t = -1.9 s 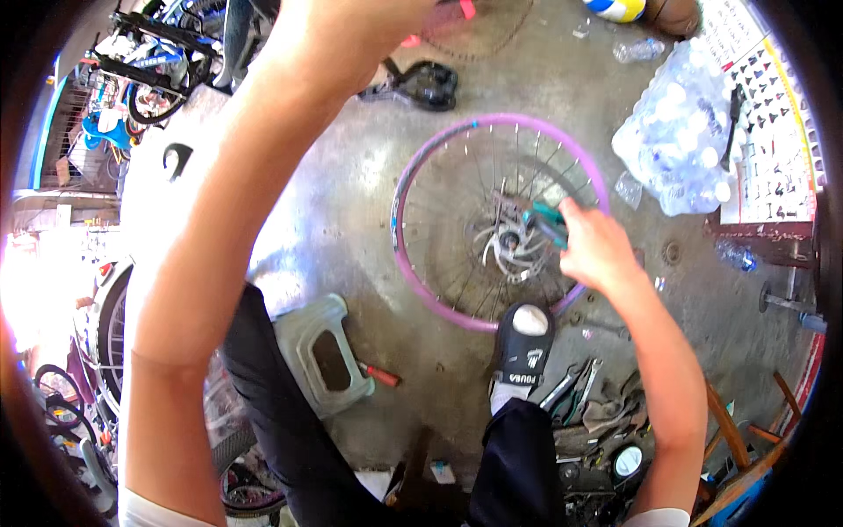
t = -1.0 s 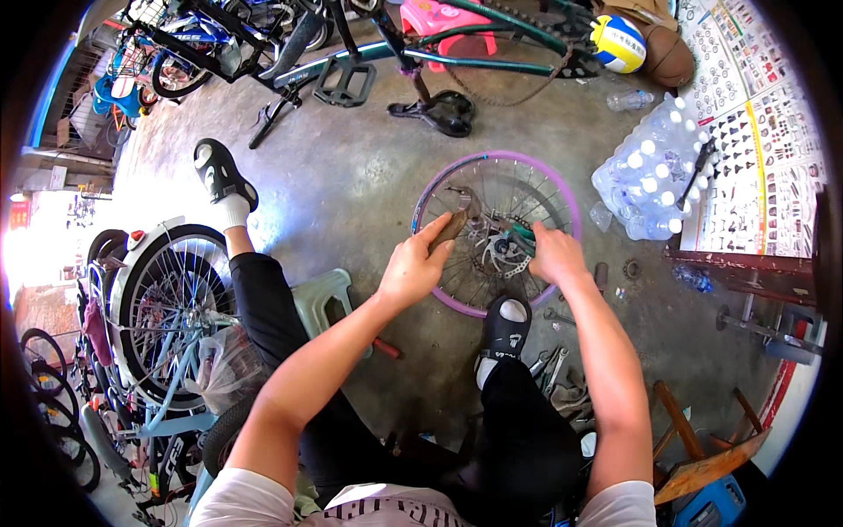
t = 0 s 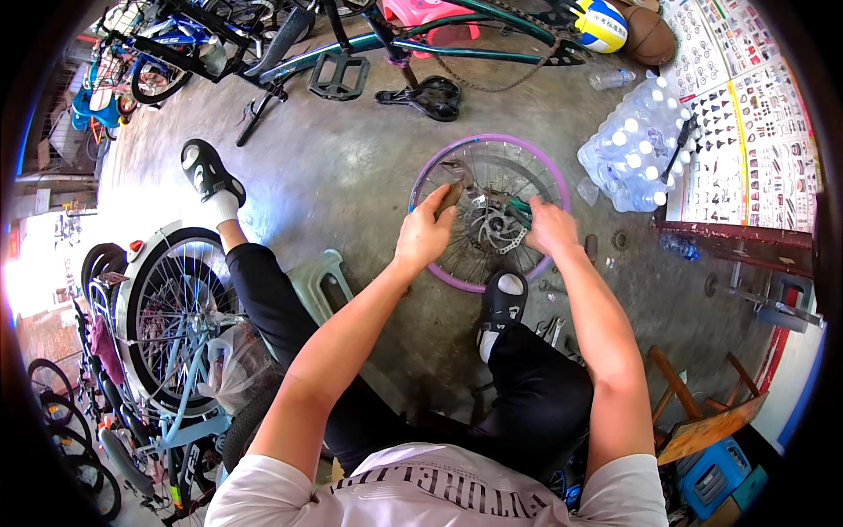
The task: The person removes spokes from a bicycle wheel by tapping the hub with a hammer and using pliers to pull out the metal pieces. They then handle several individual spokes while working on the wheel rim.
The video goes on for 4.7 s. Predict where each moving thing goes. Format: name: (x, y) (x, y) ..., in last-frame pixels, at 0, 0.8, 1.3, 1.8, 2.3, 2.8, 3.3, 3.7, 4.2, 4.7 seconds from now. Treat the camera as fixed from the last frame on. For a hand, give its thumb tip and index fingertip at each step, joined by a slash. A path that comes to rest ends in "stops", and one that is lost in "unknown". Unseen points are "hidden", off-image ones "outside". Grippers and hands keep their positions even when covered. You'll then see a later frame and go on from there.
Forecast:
claw hammer with wooden handle: (453, 188) (474, 99) (464, 127) (452, 166) (470, 179) (409, 58) (430, 215) (443, 201) (482, 172) (450, 171)
left hand: (452, 210)/(443, 186) (477, 121)/(474, 88) (463, 151)/(452, 120) (451, 191)/(440, 164) (467, 203)/(460, 178) (452, 123)/(450, 81) (429, 236)/(420, 217) (442, 220)/(433, 198) (475, 190)/(472, 166) (453, 191)/(449, 168)

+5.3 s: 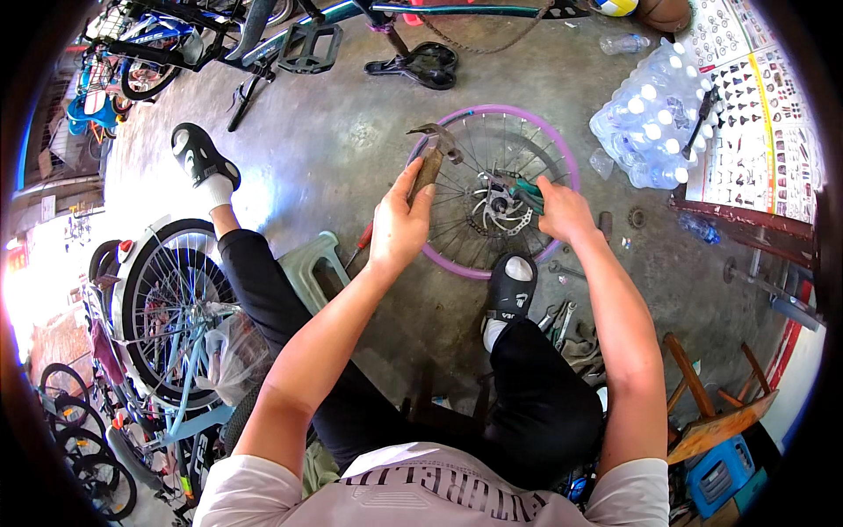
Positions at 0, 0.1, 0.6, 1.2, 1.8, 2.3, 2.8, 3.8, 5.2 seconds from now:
claw hammer with wooden handle: (431, 159) (432, 161) (480, 143) (481, 150) (480, 155) (429, 168) (371, 186) (414, 225) (396, 205)
left hand: (429, 191)/(417, 165) (431, 191)/(420, 166) (473, 172)/(465, 141) (474, 176)/(468, 146) (473, 181)/(469, 152) (424, 56)/(407, 24) (398, 199)/(381, 179) (427, 244)/(417, 249) (402, 234)/(396, 240)

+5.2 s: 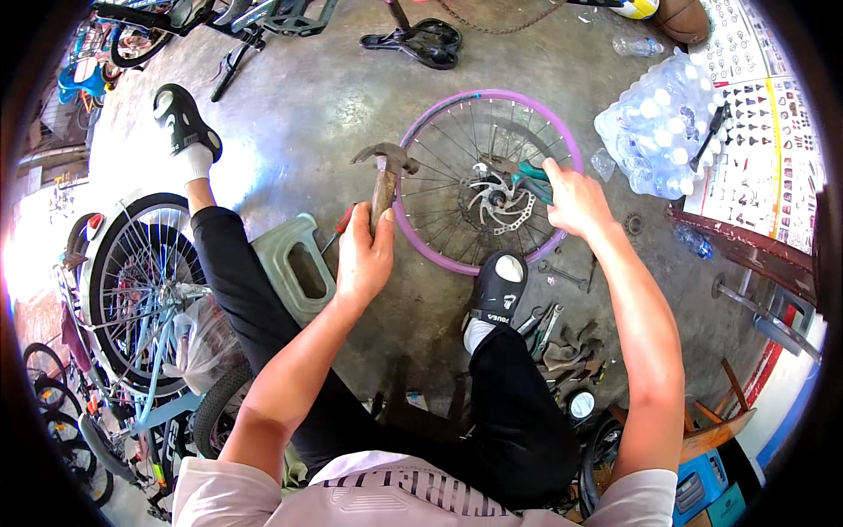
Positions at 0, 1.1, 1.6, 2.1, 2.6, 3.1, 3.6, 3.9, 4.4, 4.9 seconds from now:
claw hammer with wooden handle: (385, 182) (433, 181) (449, 151) (414, 120) (360, 77) (401, 283) (382, 268) (383, 268) (389, 272) hidden
green-handled pliers: (527, 175) (519, 188) (523, 187) (523, 187) (544, 184) (560, 266) (537, 294) (529, 307) (538, 339) (538, 339)
thin metal punch: (487, 161) (484, 175) (487, 168) (487, 170) (502, 172) (581, 229) hidden hidden hidden hidden
left hand: (388, 215)/(382, 220) (435, 208)/(422, 204) (448, 179)/(433, 172) outside (379, 121)/(389, 130) (399, 302)/(386, 302) (377, 280)/(366, 271) (378, 282)/(365, 273) (384, 280)/(370, 271) (379, 269)/(370, 265)
right hand: (557, 205)/(551, 172) (554, 209)/(545, 183) (556, 204)/(546, 182) (555, 205)/(548, 183) (574, 205)/(571, 181) (545, 274)/(560, 266) (524, 310)/(539, 295) (517, 325)/(534, 308) (498, 363)/(513, 352) (478, 424)/(485, 417)

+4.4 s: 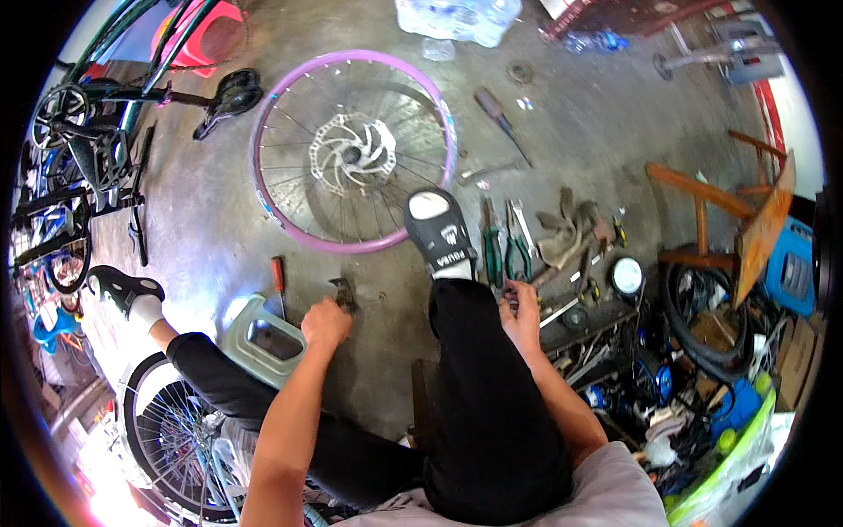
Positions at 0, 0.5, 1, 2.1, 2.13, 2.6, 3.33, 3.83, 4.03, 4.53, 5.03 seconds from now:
claw hammer with wooden handle: (342, 298) hidden hidden hidden hidden hidden (192, 453) (671, 230) (667, 232) (628, 233) (581, 220)
threaded metal axle rod: hidden hidden hidden hidden hidden (595, 347) (636, 307) (683, 282) (685, 280) (672, 266) (650, 241)
left hand: (342, 307)/(327, 309) (333, 302)/(327, 304) (339, 320)/(336, 321) (353, 328)/(349, 331) (353, 328)/(349, 331) (358, 326)/(354, 330) (305, 429)/(308, 437) (675, 294)/(654, 285) (676, 294)/(654, 293) (654, 278)/(641, 283) (630, 243)/(614, 251)
right hand: (502, 300)/(507, 280) (539, 370)/(541, 358) (564, 350)/(571, 337) (586, 331)/(590, 325) (591, 330)/(594, 325) (609, 350)/(619, 335) (677, 308)/(675, 296) (704, 280)/(702, 261) (687, 279)/(684, 259) (668, 276)/(655, 255) (652, 271)/(640, 258)

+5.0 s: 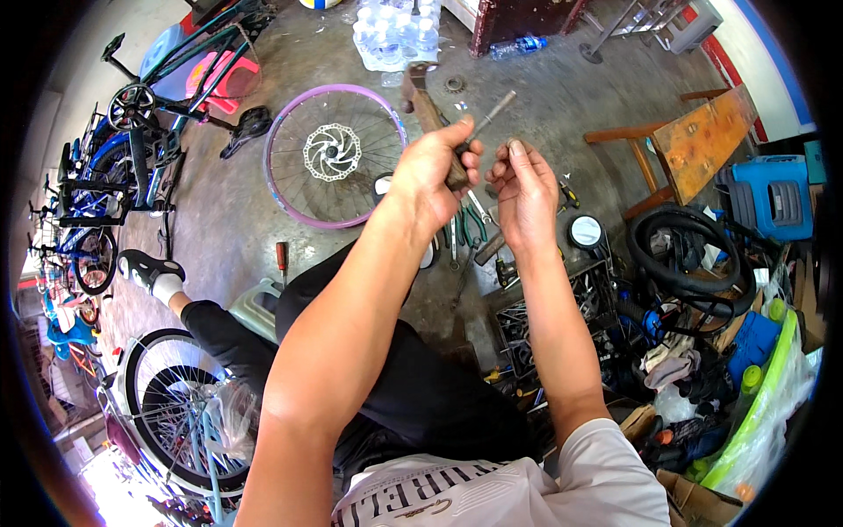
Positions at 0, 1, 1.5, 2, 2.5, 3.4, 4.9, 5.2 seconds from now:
claw hammer with wooden handle: (427, 112) (436, 106) (256, 79) (299, 196) (302, 197) (304, 190) (313, 180) (316, 182)
green-handled pliers: (472, 221) (472, 221) (472, 221) (459, 210) (472, 211) (362, 175) (354, 194) (354, 194)
threaded metal axle rod: (490, 117) (502, 121) (342, 63) (331, 188) (330, 179) (332, 177) (340, 178) (336, 187)
left hand: (470, 119)/(467, 132) (483, 119)/(478, 127) (315, 89)/(317, 101) (326, 200)/(323, 201) (327, 193)/(323, 194) (326, 188)/(325, 191) (332, 186)/(327, 191) (334, 187)/(329, 193)
right hand: (519, 148)/(508, 144) (569, 298)/(567, 298) (540, 247)/(538, 246) (462, 230)/(478, 207) (480, 237)/(483, 213) (386, 195)/(374, 190) (379, 214)/(364, 212) (375, 212)/(362, 208)

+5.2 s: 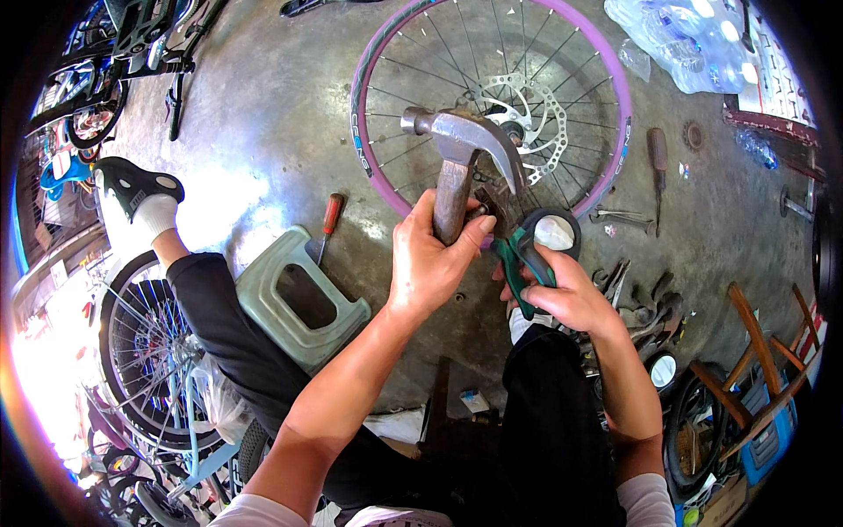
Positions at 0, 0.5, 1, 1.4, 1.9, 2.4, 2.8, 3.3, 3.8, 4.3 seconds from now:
claw hammer with wooden handle: (454, 177) (413, 196) (403, 187) (376, 237) (377, 226) (370, 219) (364, 193) (422, 15) (441, 23) (453, 18)
green-handled pliers: (514, 253) (506, 244) (468, 230) (477, 225) (509, 89) (502, 97) (517, 82) (544, 60) (581, 63) (604, 74)
threaded metal axle rod: (485, 203) (474, 201) (461, 174) (527, 126) (528, 76) (518, 87) (496, 84) stops
left hand: (488, 217)/(468, 210) (466, 219)/(454, 204) (466, 205)/(453, 208) (427, 248)/(414, 247) (412, 227)/(406, 232) (405, 223)/(398, 231) (390, 212)/(387, 221) (419, 53)/(402, 47) (424, 44)/(402, 58) (442, 59)/(417, 55)
right hand: (526, 296)/(504, 258) (514, 287)/(490, 260) (487, 299)/(506, 229) (586, 218)/(592, 161) (603, 159)/(595, 103) (605, 160)/(590, 106) (610, 132)/(580, 80) (604, 129)/(586, 91) (600, 135)/(588, 97) (596, 136)/(585, 99)

